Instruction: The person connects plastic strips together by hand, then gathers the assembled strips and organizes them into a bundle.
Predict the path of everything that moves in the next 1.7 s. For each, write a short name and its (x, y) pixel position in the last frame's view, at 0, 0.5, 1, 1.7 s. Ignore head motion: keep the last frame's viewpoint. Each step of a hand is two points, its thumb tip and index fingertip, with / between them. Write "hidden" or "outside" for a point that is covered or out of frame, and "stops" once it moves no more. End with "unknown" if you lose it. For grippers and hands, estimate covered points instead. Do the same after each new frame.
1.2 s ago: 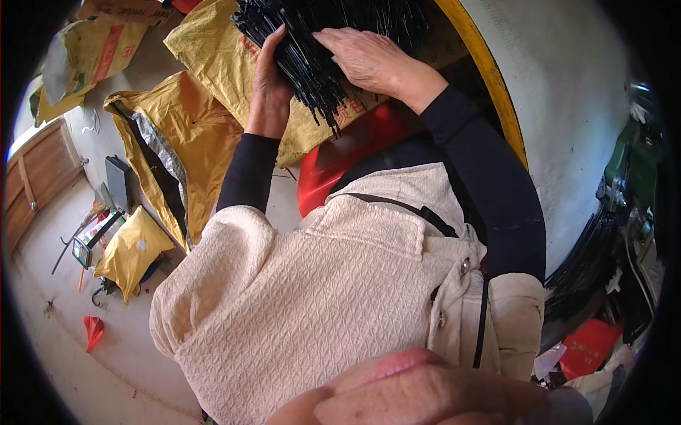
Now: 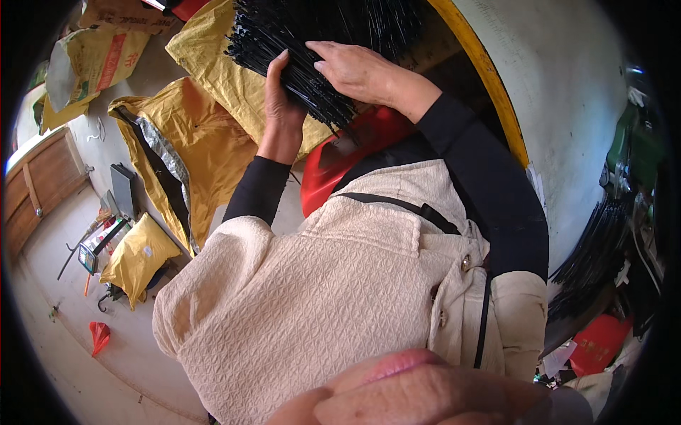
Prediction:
bundle of black plastic strips: (294, 55) (285, 60) (284, 60) (273, 65)
left hand: (283, 53)/(296, 47) (276, 56)/(289, 49) (276, 51)/(288, 44) (263, 57)/(278, 47)
right hand: (317, 63)/(312, 47) (315, 70)/(305, 57) (314, 61)/(308, 39) (299, 79)/(290, 50)

